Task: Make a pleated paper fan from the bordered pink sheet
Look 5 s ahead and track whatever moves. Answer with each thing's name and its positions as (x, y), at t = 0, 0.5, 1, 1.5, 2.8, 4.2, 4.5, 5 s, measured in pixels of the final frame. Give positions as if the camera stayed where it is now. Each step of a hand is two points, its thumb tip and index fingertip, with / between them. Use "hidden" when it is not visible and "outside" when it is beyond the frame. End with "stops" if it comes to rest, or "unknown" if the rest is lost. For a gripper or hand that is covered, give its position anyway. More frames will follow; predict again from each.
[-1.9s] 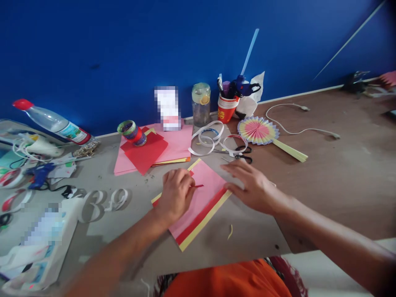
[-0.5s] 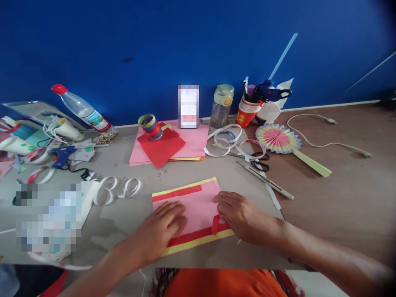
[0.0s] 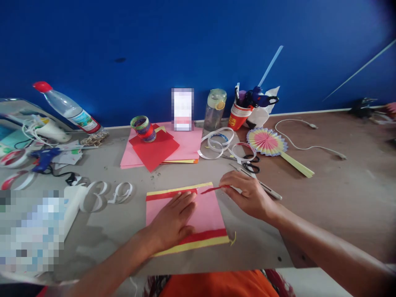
short red paper strip: (213, 189) (202, 186) (207, 193) (209, 191) (210, 192) (214, 201) (210, 196) (209, 191)
left hand: (197, 232)/(198, 206) (197, 185)/(194, 186) (203, 192)/(198, 195) (196, 194)/(195, 200) (206, 218)/(214, 211) (198, 205)/(208, 201) (196, 195)/(200, 198) (202, 206)/(208, 205)
right hand: (225, 186)/(220, 189) (217, 186)/(209, 187) (214, 189)/(212, 182) (222, 191)/(217, 190) (221, 189)/(214, 191) (217, 194)/(214, 197) (217, 202)/(215, 200) (220, 188)/(223, 196)

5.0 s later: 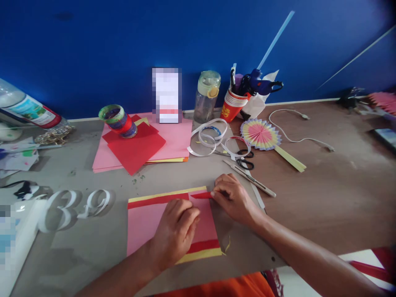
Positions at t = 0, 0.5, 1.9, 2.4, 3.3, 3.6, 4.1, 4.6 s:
short red paper strip: (202, 196) (208, 201) (203, 204) (207, 197) (203, 206) (205, 206) (203, 201) (203, 202)
left hand: (194, 215)/(201, 214) (192, 209)/(188, 190) (190, 204)/(189, 212) (188, 206)/(187, 210) (191, 209)/(193, 210) (191, 212)/(198, 215) (197, 218)/(204, 212) (198, 223)/(204, 212)
right hand: (213, 191)/(217, 200) (213, 197)/(216, 206) (213, 203)/(212, 209) (218, 197)/(210, 201) (216, 207)/(211, 212) (215, 206)/(213, 214) (215, 204)/(210, 208) (217, 203)/(209, 207)

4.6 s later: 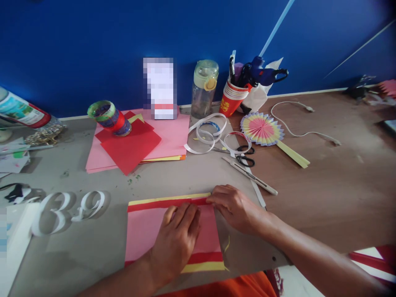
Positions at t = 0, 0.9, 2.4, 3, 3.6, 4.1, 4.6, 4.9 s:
left hand: (195, 224)/(202, 212) (198, 226)/(201, 215) (191, 230)/(201, 217) (195, 230)/(203, 216) (196, 232)/(204, 217) (194, 233)/(202, 221) stops

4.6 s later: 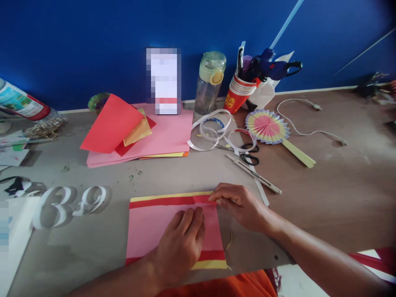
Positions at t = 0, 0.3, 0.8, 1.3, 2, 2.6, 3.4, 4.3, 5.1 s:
short red paper strip: (205, 200) (205, 199) (205, 199) (204, 199) (206, 197) (206, 201) (215, 197) (206, 202) (202, 201)
right hand: (218, 200)/(209, 204) (219, 199)/(210, 204) (220, 200)/(210, 204) (220, 200)/(207, 202) (221, 196)/(216, 202) (218, 205)/(206, 197) (216, 200)/(201, 186) (216, 196)/(207, 202) (204, 198)/(201, 202)

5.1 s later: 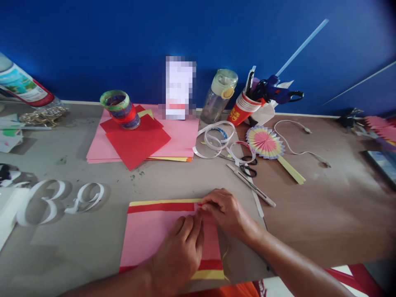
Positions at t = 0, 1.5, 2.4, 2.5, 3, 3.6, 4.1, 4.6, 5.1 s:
short red paper strip: (203, 207) (201, 208) (201, 207) (201, 207) (211, 209) (203, 208) stops
right hand: (205, 204)/(202, 208) (203, 206)/(197, 210) (203, 207)/(198, 203) (204, 207)/(199, 202) (210, 203)/(206, 199) (206, 207)/(200, 205) (207, 205)/(200, 196) (208, 205)/(200, 195) (209, 204)/(200, 193)

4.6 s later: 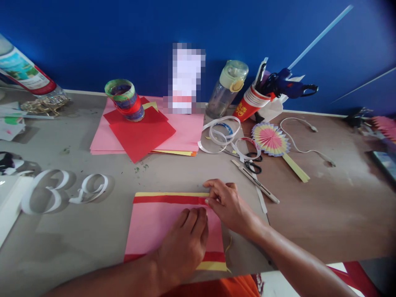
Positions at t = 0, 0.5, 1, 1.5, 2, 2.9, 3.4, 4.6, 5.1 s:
right hand: (212, 199)/(204, 189) (213, 198)/(204, 187) (210, 197)/(203, 187) (210, 198)/(205, 190) (208, 197)/(204, 189) (208, 197)/(203, 186) (214, 199)/(206, 184) (218, 200)/(216, 200) (220, 201)/(221, 208)

